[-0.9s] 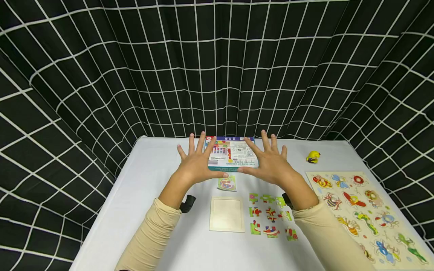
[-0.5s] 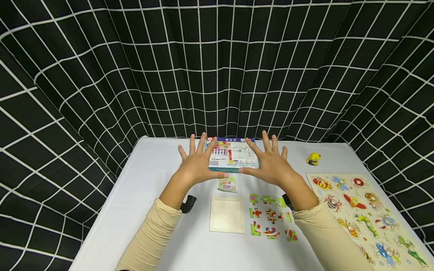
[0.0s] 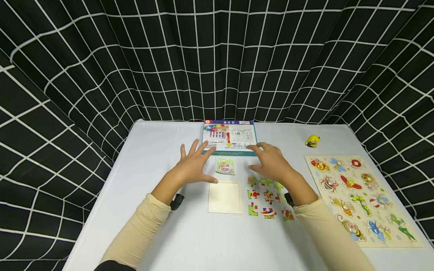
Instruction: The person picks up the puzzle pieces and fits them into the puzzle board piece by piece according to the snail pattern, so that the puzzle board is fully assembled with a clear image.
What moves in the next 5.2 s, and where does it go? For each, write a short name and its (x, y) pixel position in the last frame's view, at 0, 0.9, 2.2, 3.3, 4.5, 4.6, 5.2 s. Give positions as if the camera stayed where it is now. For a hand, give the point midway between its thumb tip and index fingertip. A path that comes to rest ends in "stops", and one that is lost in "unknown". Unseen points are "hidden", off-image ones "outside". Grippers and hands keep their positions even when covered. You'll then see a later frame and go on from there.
green corner puzzle piece with pink flower: (252, 181) (244, 178) (218, 183) stops
green edge puzzle piece: (266, 182) hidden hidden (250, 179) (226, 181) stops
left hand: (221, 165) (216, 192) (217, 191) unknown
right hand: (251, 158) (249, 179) (234, 177) (252, 180) (229, 184) stops

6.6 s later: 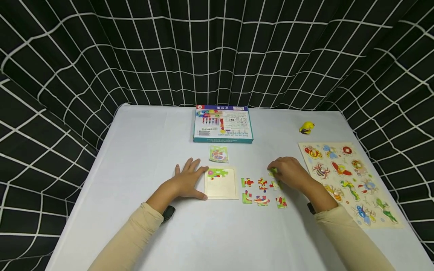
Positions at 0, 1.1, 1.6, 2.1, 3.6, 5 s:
green corner puzzle piece with white marks: (274, 172) (230, 174) stops
green and red edge puzzle piece: (247, 182) hidden hidden (247, 182) (215, 181) (214, 182)
right hand: (276, 173) (235, 177) (236, 175) (250, 182) (218, 183) (260, 182)

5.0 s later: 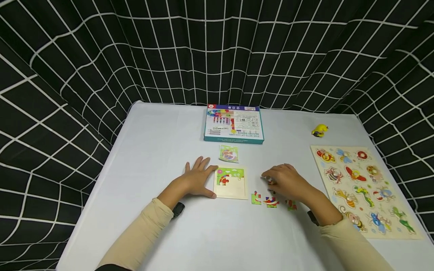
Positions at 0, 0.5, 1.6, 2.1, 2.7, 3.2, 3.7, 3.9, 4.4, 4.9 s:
red snail-shell center puzzle piece: (271, 183) (273, 186) (232, 181) stops
green edge puzzle piece with red tab: (287, 187) (287, 187) (287, 187) (287, 187) (287, 187) (285, 186) (286, 188) (285, 187) (255, 183) (239, 182)
right hand: (269, 183) (276, 187) (236, 184) (235, 183) (248, 183) (286, 188) (291, 190) (289, 190) (260, 186) (243, 186)

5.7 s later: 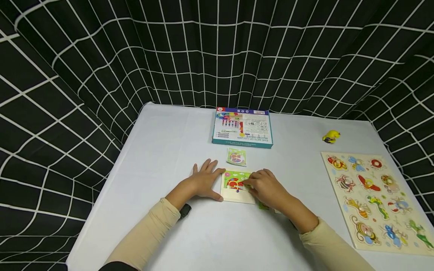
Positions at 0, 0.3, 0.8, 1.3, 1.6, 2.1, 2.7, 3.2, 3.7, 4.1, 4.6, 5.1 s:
green corner puzzle piece with red sliver: (263, 206) (263, 206) (263, 203) (258, 201) (234, 194) (228, 193) stops
red and purple striped puzzle piece: hidden hidden hidden hidden hidden hidden hidden (278, 207) (277, 206) (255, 198) (237, 193) (237, 192)
right hand: (251, 189) (254, 192) (267, 203) (262, 203) (241, 197) (234, 195) (243, 200) (280, 209) (280, 208) (261, 199) (244, 195) (242, 197)

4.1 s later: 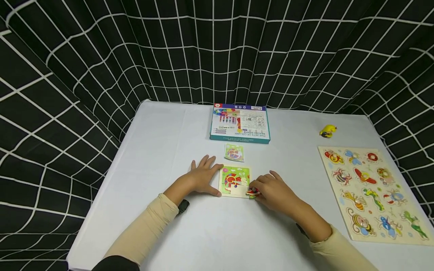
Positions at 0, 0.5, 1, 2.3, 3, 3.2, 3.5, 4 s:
red and purple striped puzzle piece: (253, 193) (235, 188) stops
green and red corner puzzle piece: (297, 204) (297, 204) (297, 204) (296, 203) (266, 198) (251, 192) (245, 189) (244, 188)
right hand: (259, 194) (242, 191) (240, 192) (298, 207) (270, 200) (255, 195) (249, 192) (248, 191)

